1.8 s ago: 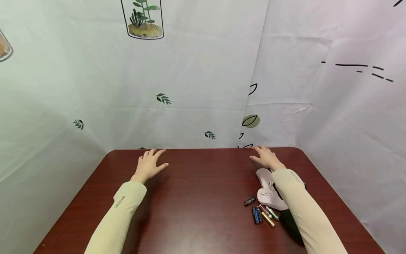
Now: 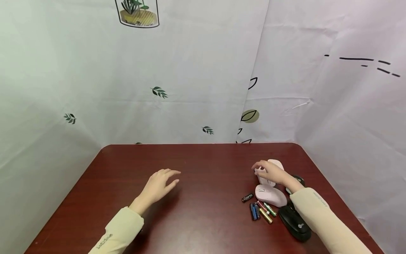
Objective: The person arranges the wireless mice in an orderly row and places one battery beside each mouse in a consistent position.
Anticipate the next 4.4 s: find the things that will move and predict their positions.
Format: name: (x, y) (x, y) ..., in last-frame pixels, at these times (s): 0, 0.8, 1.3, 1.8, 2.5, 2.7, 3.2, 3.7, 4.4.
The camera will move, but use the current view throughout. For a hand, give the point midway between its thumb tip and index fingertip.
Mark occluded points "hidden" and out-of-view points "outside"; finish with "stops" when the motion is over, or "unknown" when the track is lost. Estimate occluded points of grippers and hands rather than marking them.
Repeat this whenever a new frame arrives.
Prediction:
pale pink wireless mouse: (271, 195) (271, 195) (270, 196) (270, 195) (267, 191) (266, 190) (252, 183) (232, 182) (196, 180)
left hand: (175, 179) (172, 189) (167, 189) (164, 190) (158, 191) stops
right hand: (252, 173) (261, 196) (263, 199) (263, 198) (259, 189) (257, 188) (242, 180) (221, 176) (184, 173)

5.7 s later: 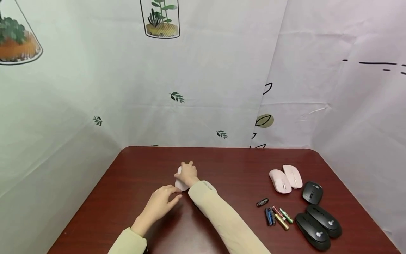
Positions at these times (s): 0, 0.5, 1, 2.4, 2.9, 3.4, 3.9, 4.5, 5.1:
left hand: (177, 197) (179, 200) (179, 200) (183, 176) stops
right hand: (174, 172) (173, 175) (173, 178) (206, 170) (221, 169) (236, 168) (252, 166) (275, 170) (298, 183)

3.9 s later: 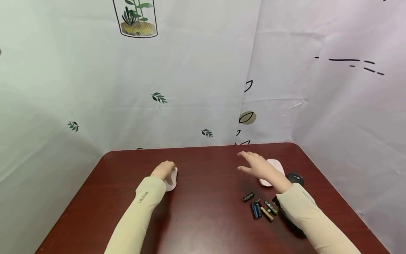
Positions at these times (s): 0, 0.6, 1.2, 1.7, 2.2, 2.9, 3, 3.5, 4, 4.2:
right hand: (237, 163) (258, 165) (280, 176) (288, 186) (290, 198) (298, 208) stops

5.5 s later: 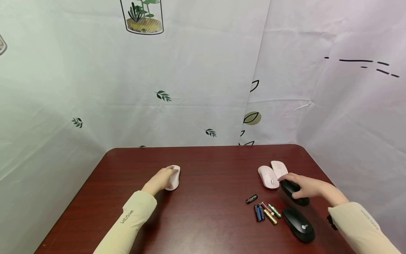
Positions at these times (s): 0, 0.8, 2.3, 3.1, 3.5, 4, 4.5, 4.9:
slim black wireless mouse: (294, 192) (256, 177) (209, 180) (203, 178) stops
right hand: (285, 191) (247, 174) (199, 175) (192, 172) stops

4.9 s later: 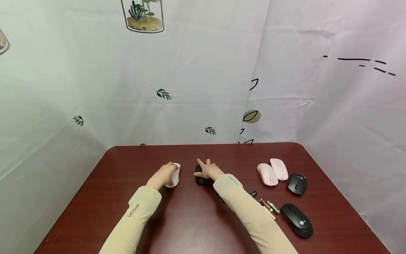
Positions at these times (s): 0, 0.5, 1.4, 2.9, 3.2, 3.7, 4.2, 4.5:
left hand: (171, 179) (170, 179) (176, 173) (208, 169) (207, 173) (206, 176) stops
right hand: (192, 168) (194, 173) (214, 170) (258, 163) (265, 168) (283, 168) unknown

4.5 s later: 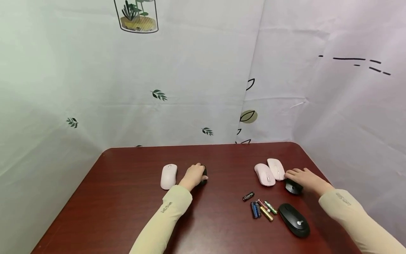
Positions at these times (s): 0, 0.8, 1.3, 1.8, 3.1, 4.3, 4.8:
small dark gray wireless mouse: (294, 185) (294, 185) (286, 174) (276, 166) (245, 169) (230, 175) (228, 175)
right hand: (294, 183) (295, 184) (284, 175) (271, 165) (236, 163) (221, 168) (220, 169)

